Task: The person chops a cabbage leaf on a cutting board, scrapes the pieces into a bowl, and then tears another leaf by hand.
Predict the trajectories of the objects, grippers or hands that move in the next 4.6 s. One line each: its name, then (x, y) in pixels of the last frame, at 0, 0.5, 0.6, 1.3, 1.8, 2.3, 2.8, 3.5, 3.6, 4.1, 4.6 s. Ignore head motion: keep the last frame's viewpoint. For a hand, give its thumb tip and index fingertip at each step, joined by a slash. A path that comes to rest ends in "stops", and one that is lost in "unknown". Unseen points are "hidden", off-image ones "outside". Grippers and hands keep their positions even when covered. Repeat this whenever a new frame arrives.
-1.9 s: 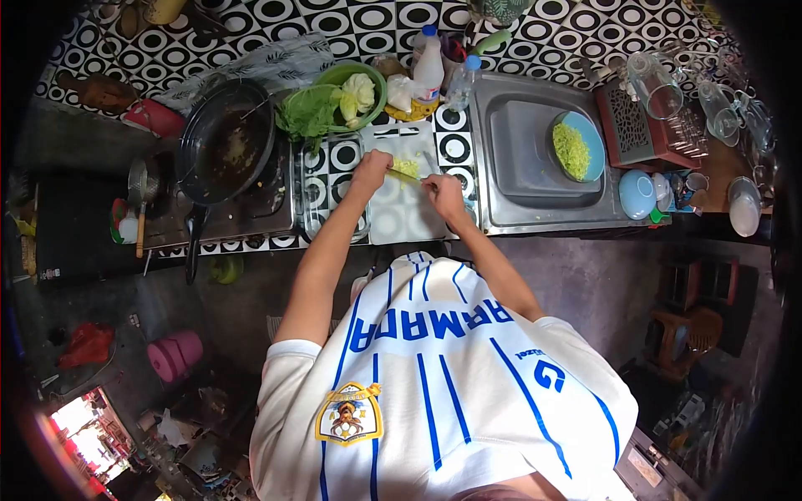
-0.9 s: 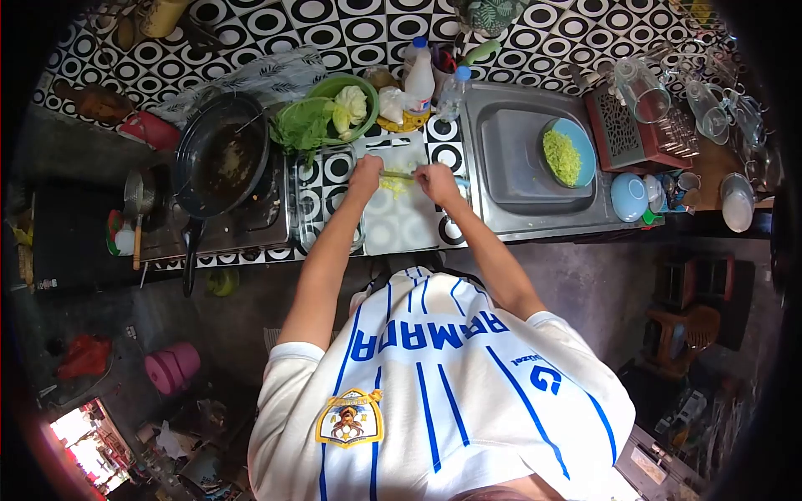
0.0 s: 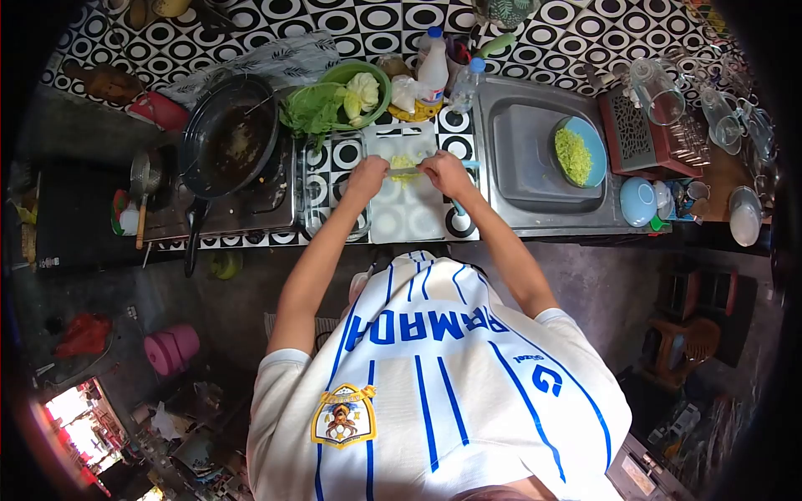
cleaver with light blue handle: (419, 170) (396, 144) (394, 144) (418, 158) (425, 174) (425, 176) (415, 158) (398, 153) (397, 154) (424, 147) (429, 153)
left hand: (381, 173)/(385, 170) (380, 177)/(381, 176) (379, 177)/(380, 174) (383, 174)/(388, 170) (393, 169)/(395, 164) (389, 169)/(394, 167) (390, 182)/(396, 179) (385, 183)/(384, 182) (384, 182)/(382, 180) (389, 153)/(392, 150) (397, 142)/(397, 128)
right hand: (427, 170)/(423, 169) (405, 146)/(401, 145) (403, 146)/(401, 145) (425, 158)/(419, 154) (432, 174)/(429, 172) (434, 175)/(428, 172) (426, 158)/(422, 159) (401, 149)/(399, 150) (400, 150)/(398, 151) (432, 148)/(427, 144) (436, 156)/(433, 149)

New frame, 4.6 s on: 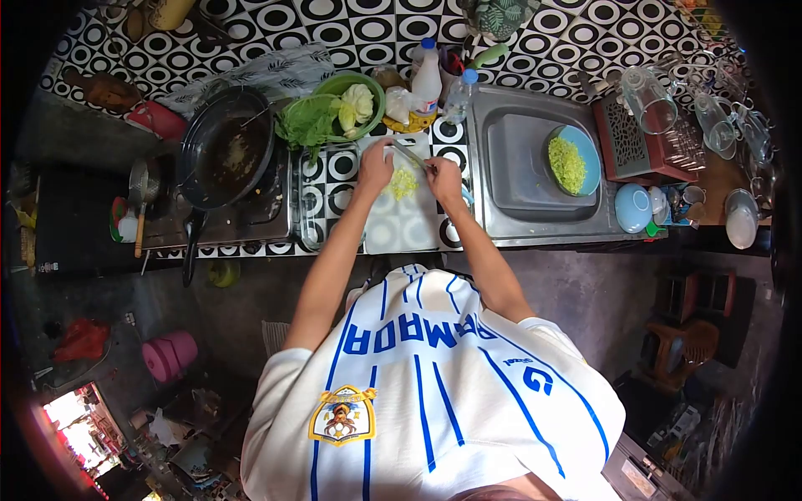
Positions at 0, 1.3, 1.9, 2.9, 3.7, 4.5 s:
cleaver with light blue handle: (422, 164) (408, 200) (399, 196) (393, 186) (387, 189) (440, 207)
left hand: (391, 154)/(391, 140) (400, 231)/(385, 201) (385, 168)/(381, 163) (380, 185)/(382, 166) (379, 207)/(380, 187) (401, 224)/(380, 201)
right hand: (429, 168)/(427, 161) (418, 208)/(412, 198) (406, 207)/(397, 193) (400, 199)/(394, 179) (394, 205)/(386, 182) (442, 217)/(445, 215)

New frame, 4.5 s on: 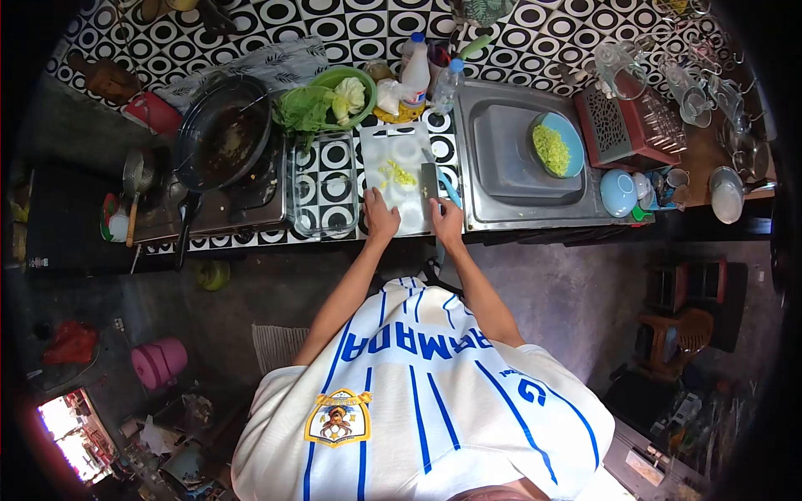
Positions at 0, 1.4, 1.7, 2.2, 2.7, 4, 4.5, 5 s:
cleaver with light blue handle: (431, 190) (419, 191) (490, 166) (572, 143) (576, 159) (583, 162) (575, 162) (561, 166)
white plastic cutting board: (397, 178) (427, 157) (482, 149) (545, 150) (545, 152) (542, 154) (534, 154) (491, 159)
pile of chopped cabbage: (401, 174) (429, 151) (488, 143) (573, 142) (571, 149) stops
left hand: (393, 209)/(372, 187) (395, 188)/(397, 177) (449, 164)/(450, 154) (520, 149)/(519, 141) (519, 153)/(518, 145) (519, 157)/(512, 147) (508, 158)/(504, 149) (461, 174)/(455, 164)
right hand: (433, 199)/(436, 199) (430, 206)/(427, 194) (491, 179)/(491, 168) (568, 157)/(567, 149) (576, 157)/(573, 153) (578, 168)/(580, 159) (567, 169)/(568, 161) (551, 180)/(553, 172)

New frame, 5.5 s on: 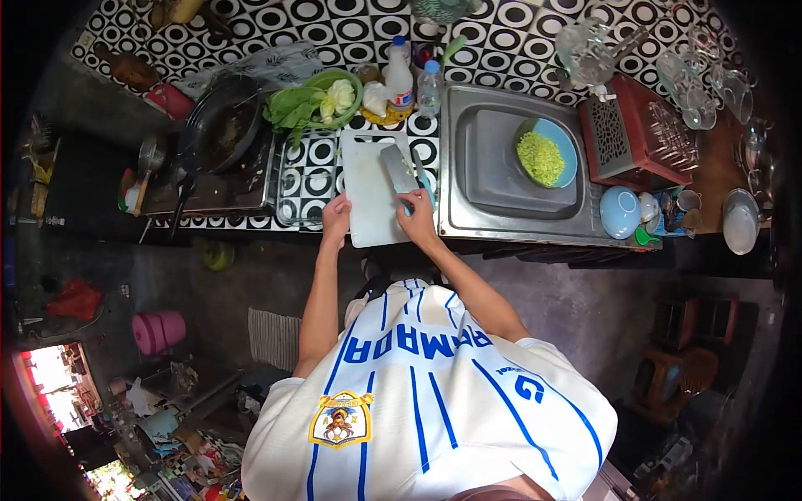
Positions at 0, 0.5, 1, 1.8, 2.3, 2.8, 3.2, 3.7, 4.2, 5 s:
pale cabbage heart: (328, 109) (328, 109) (328, 109) (332, 105) (351, 133) (344, 141) (341, 149) (354, 152) (358, 146) (371, 137)
left hand: (351, 203)/(352, 193) (361, 212)/(356, 184) (347, 186)/(352, 171) (302, 147)/(303, 139) (336, 144)/(344, 135) (338, 156)/(341, 151) (330, 157)/(339, 154) (337, 171)/(339, 154) (343, 165)/(344, 144) (351, 133)/(361, 129)
right hand: (401, 208)/(399, 197) (376, 201)/(377, 191) (380, 196)/(382, 188) (326, 115)/(334, 105) (339, 156)/(353, 139) (346, 159)/(351, 152) (346, 158)/(351, 151) (355, 164)/(358, 153) (350, 157)/(358, 147) (376, 149)/(380, 138)

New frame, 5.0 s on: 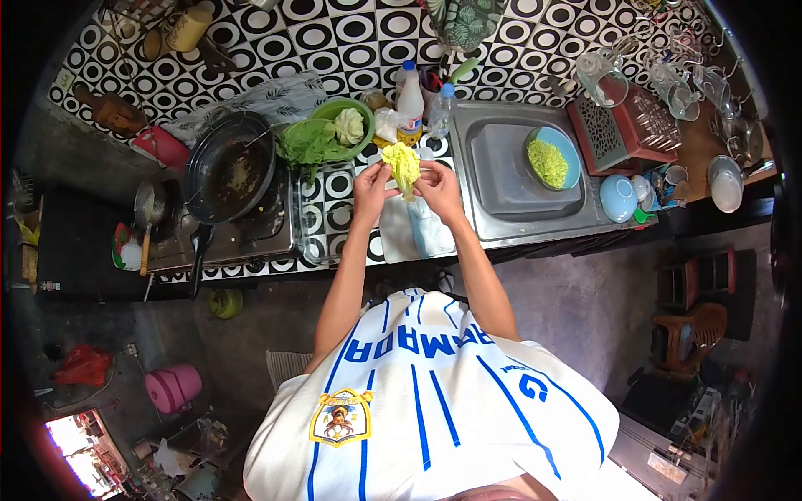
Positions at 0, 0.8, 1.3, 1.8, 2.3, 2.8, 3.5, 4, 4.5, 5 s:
pale cabbage heart: (402, 165) (416, 159) (431, 161) (425, 165) (412, 167) (368, 168) (355, 135) stops
single pale cabbage leaf: hidden hidden (393, 150) (385, 157) (353, 171) (312, 192) (305, 180) (388, 189) (401, 197) (392, 194)
left hand: (388, 165)/(394, 159) (403, 164)/(404, 154) (410, 173)/(385, 144) (400, 169)/(395, 161) (370, 173)/(368, 168) (329, 187)/(325, 182) (321, 184)/(315, 180) (392, 200)/(387, 194) (412, 223)/(417, 204) (403, 214)/(405, 195)
right hand: (413, 178)/(414, 166) (422, 171)/(422, 156) (427, 172)/(439, 147) (424, 173)/(427, 158) (411, 172)/(414, 156) (367, 168)/(366, 151) (358, 124)/(369, 115) (404, 200)/(408, 196) (426, 197)/(429, 187) (420, 231)/(428, 210)

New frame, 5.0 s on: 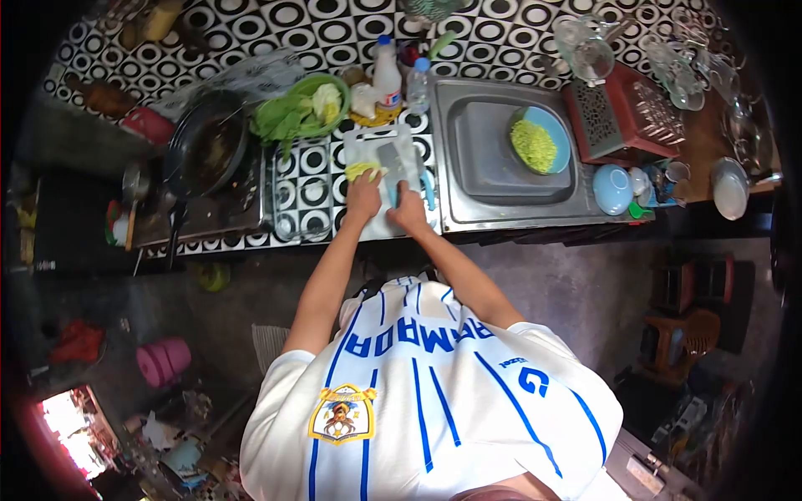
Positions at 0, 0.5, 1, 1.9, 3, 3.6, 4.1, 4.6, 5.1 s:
cleaver with light blue handle: (392, 177) (394, 184) (392, 192) (387, 176) (407, 167) (410, 188) (402, 181) stops
single pale cabbage leaf: (365, 170) (361, 173) (362, 172) (362, 172) (362, 173) (373, 174) (359, 190) (304, 195) (302, 204)
left hand: (376, 191)/(379, 172) (372, 191)/(380, 171) (372, 193)/(381, 172) (371, 193)/(381, 173) (373, 193)/(382, 171) (372, 177)/(372, 166) (355, 184)/(351, 174) (300, 204)/(291, 192) (295, 225)/(292, 210)
right hand: (391, 209)/(401, 188) (401, 205)/(402, 182) (399, 218)/(397, 193) (394, 193)/(390, 172) (408, 194)/(410, 172) (413, 216)/(409, 197) (393, 208)/(396, 189) (321, 195)/(318, 192) (324, 214)/(320, 210)

